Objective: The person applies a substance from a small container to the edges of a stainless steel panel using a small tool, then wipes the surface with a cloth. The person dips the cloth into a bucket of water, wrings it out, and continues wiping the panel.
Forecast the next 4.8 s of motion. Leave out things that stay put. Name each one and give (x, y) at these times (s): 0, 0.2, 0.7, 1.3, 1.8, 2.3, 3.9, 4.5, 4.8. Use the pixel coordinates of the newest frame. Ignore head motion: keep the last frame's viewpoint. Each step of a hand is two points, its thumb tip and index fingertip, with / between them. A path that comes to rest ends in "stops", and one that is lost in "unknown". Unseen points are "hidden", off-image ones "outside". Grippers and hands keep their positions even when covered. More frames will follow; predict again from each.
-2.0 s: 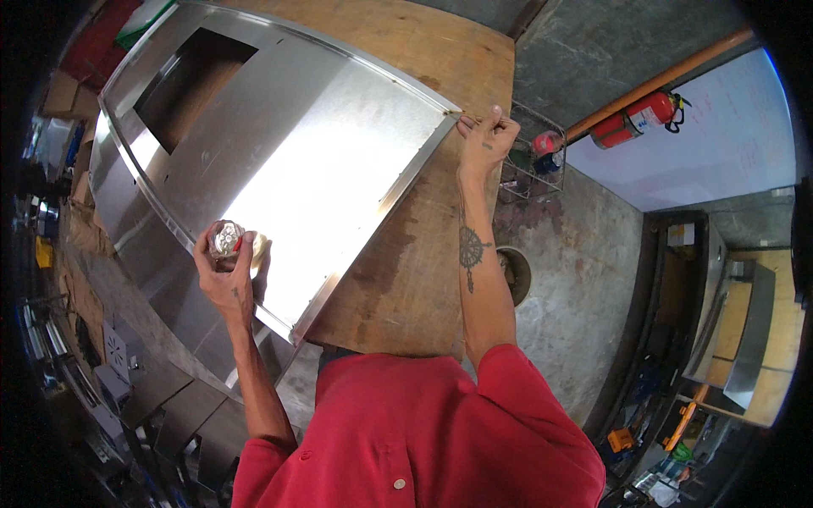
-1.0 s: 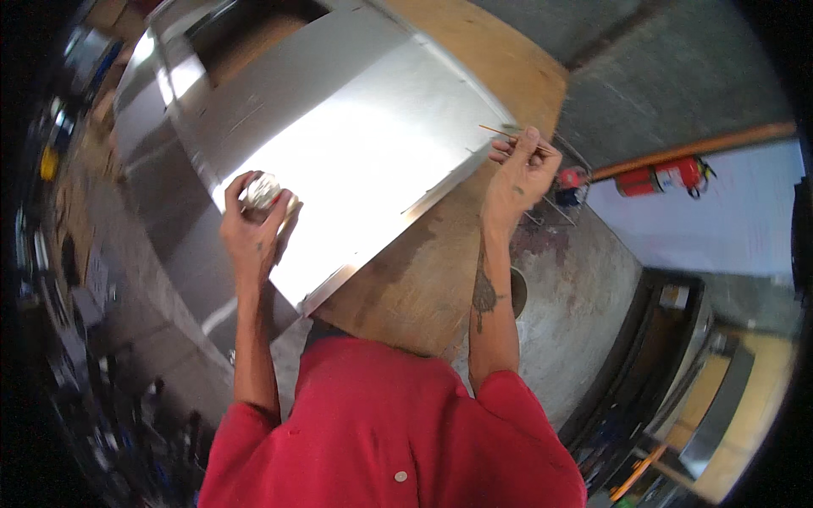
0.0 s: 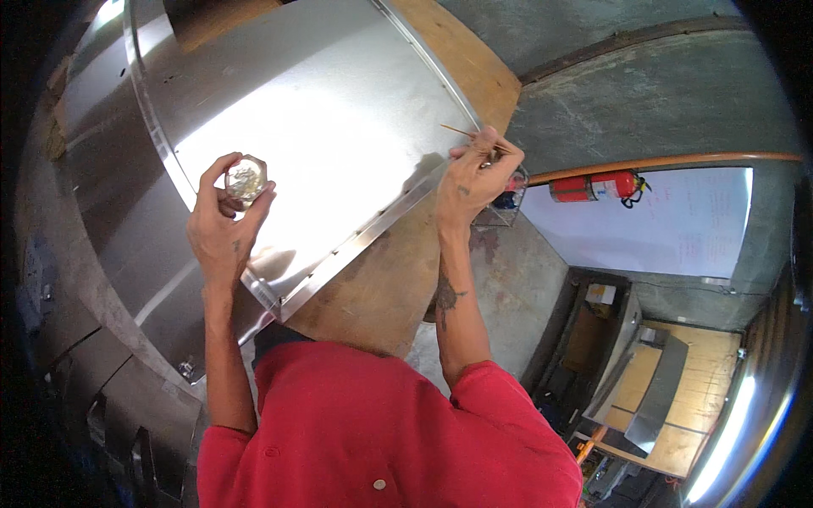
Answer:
small red cut-down can: (245, 179) (244, 181) (240, 184) (241, 185) (242, 185) (241, 183) (248, 412) (269, 438) (313, 433)
thin wooden applicator stick: (467, 133) (495, 143) (492, 140) (489, 139) (489, 140) (491, 140) (260, 429) (283, 445) (338, 420)
left hand: (268, 192)/(235, 157) (268, 193)/(235, 156) (263, 193)/(230, 157) (264, 192)/(231, 158) (265, 193)/(231, 158) (265, 194)/(231, 157) (263, 421)/(236, 398) (285, 449)/(260, 424) (334, 446)/(308, 418)
right hand: (485, 129)/(479, 138) (508, 135)/(505, 145) (498, 130)/(500, 142) (498, 129)/(500, 141) (499, 129)/(501, 141) (504, 130)/(509, 141) (267, 430)/(274, 421) (286, 446)/(289, 432) (379, 427)/(373, 398)

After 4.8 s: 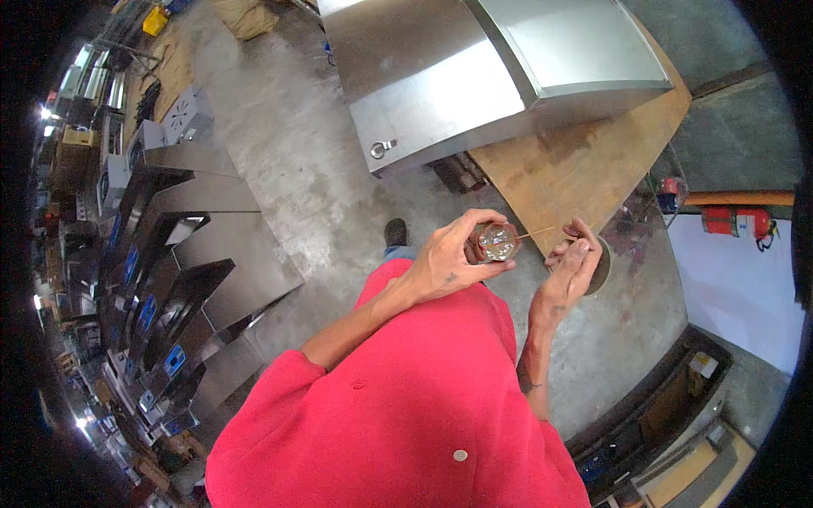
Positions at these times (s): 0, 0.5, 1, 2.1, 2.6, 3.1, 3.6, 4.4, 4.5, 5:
small red cut-down can: (494, 243) (501, 242) (502, 223) (274, 146) (324, 139) (501, 226) (559, 242) (569, 242) (571, 242) (577, 241)
thin wooden applicator stick: (531, 234) (525, 227) (525, 209) (284, 135) (351, 127) (529, 230) hidden hidden hidden hidden
stainless steel housing with cutout: (476, 57) (476, 57) (476, 57) (476, 57) (476, 57) (476, 57) (476, 57) (476, 57) (476, 57) (495, 18)
left hand: (507, 269)/(499, 222) (518, 266)/(505, 220) (517, 246)/(504, 203) (290, 155)/(275, 131) (339, 158)/(336, 124) (495, 241)/(510, 204) (528, 246)/(550, 215) (500, 80)/(494, 80) (475, 59)/(471, 64) outside
right hand: (579, 239)/(574, 223) (557, 249)/(562, 245) (548, 249)/(545, 235) (436, 188)/(424, 179) (474, 222)/(475, 218) (477, 225)/(515, 231) (548, 236)/(570, 244) (589, 191)/(587, 194) (605, 165)/(600, 168) (613, 169)/(607, 175)

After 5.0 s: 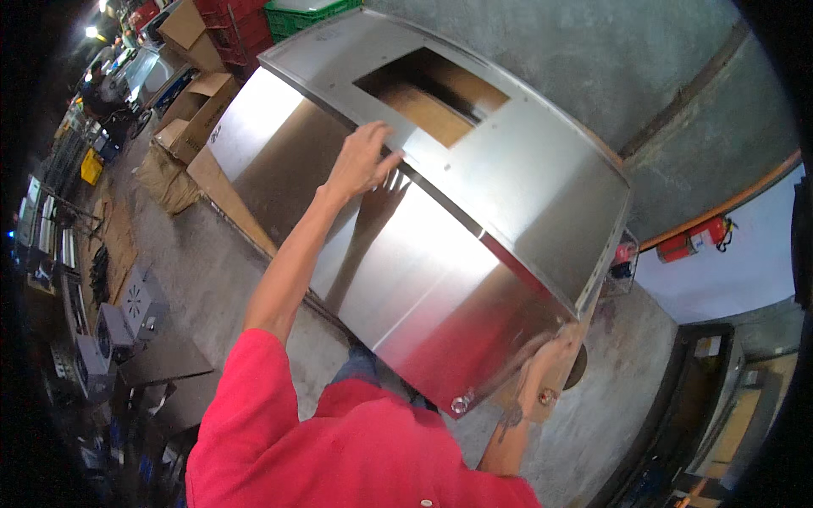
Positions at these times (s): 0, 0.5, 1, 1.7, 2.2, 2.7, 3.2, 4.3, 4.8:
stainless steel housing with cutout: (426, 203) (398, 186) (401, 190) (414, 187) (443, 196) (434, 209) stops
left hand: (396, 157)/(385, 135) (403, 159)/(389, 147) (393, 166)/(379, 157) (348, 148)/(342, 134) (314, 232)/(307, 212) (517, 408)/(516, 384) (530, 384)/(523, 367) (543, 404)/(534, 409) (559, 371)/(555, 367)
right hand: (573, 334)/(568, 331) (545, 368)/(536, 371) (548, 381)/(533, 380) (517, 343)/(527, 333) (472, 366)/(472, 355) (527, 450)/(530, 445) (564, 437)/(568, 432) (553, 376)/(556, 367) (563, 368)/(563, 365)

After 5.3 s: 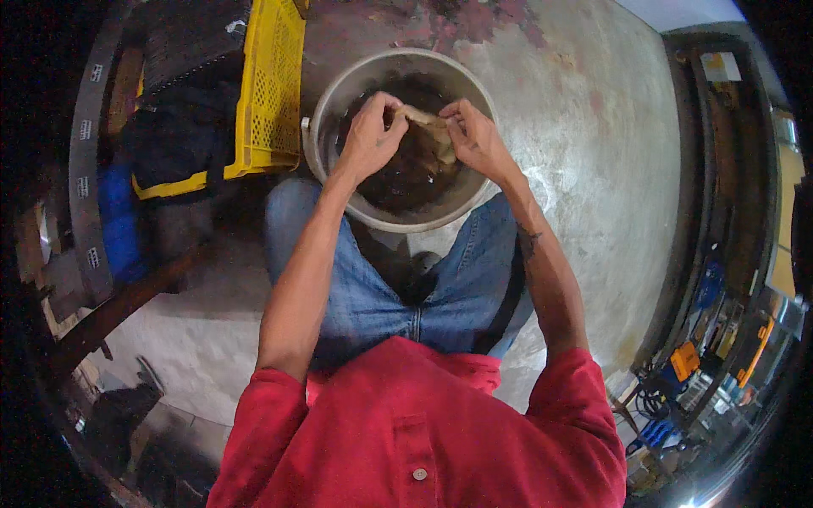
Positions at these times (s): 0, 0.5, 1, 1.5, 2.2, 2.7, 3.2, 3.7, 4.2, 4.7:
tan cloth: (429, 135) (416, 119) (390, 126) (435, 114) (423, 123) (428, 122) (408, 140) (403, 135) (412, 142) (407, 144)
left hand: (402, 114)/(396, 109) (385, 84)/(387, 75) (400, 155)/(403, 113) (435, 142)/(436, 117) (411, 111)/(411, 85) (394, 101)/(408, 93) (422, 110)/(410, 101) (421, 118)/(416, 117) (419, 91)/(432, 86) (402, 113)/(405, 108)
right hand: (450, 121)/(447, 115) (455, 103)/(453, 91) (412, 145)/(414, 138) (472, 73)/(458, 72) (441, 91)/(413, 95) (438, 103)/(413, 102) (383, 155)/(386, 152) (399, 156)/(411, 136) (405, 136)/(389, 146) (403, 157)/(414, 155)

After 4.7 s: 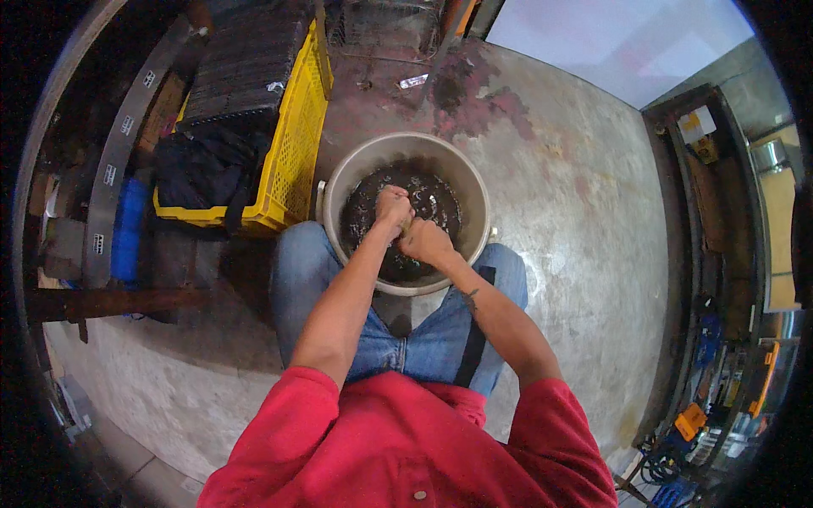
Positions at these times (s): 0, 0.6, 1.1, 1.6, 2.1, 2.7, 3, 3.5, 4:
tan cloth: (406, 222) (435, 211) (410, 222) (405, 213) (414, 223) (408, 224) (405, 221) (420, 210) (408, 224)
left hand: (404, 196)/(407, 191) (407, 193)/(433, 166) (398, 216)/(406, 206) (393, 229)/(395, 221) (403, 213)/(437, 201) (392, 224)/(387, 220) (399, 234)/(392, 232) (384, 213)/(426, 184) (402, 216)/(406, 208)
right hand: (402, 235)/(412, 235) (421, 201)/(420, 213) (395, 235)/(396, 235) (413, 221)/(417, 201) (396, 233)/(386, 239) (412, 225)/(418, 220) (410, 212)/(418, 207) (401, 222)/(407, 228) (392, 232)/(400, 235)

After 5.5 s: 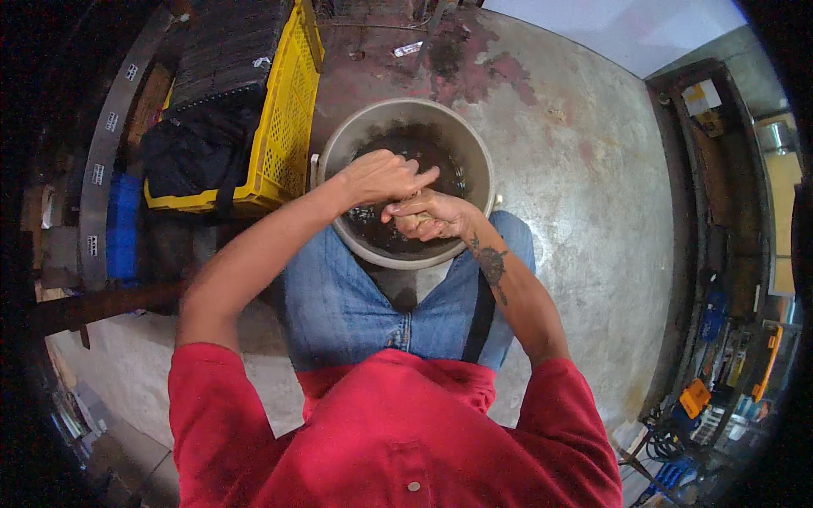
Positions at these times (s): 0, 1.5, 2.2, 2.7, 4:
tan cloth: (413, 206) (405, 194) (415, 149) (398, 140) (390, 140)
small grey rag: hidden hidden hidden (414, 207) (433, 165)
left hand: (404, 191)/(423, 170) (398, 205)/(397, 214) (397, 175)/(387, 152) (391, 170)/(380, 150) (386, 169)/(376, 150)
right hand: (391, 209)/(389, 219) (407, 190)/(411, 175) (422, 224)/(424, 208) (422, 211)/(418, 195) (422, 155)/(432, 166)

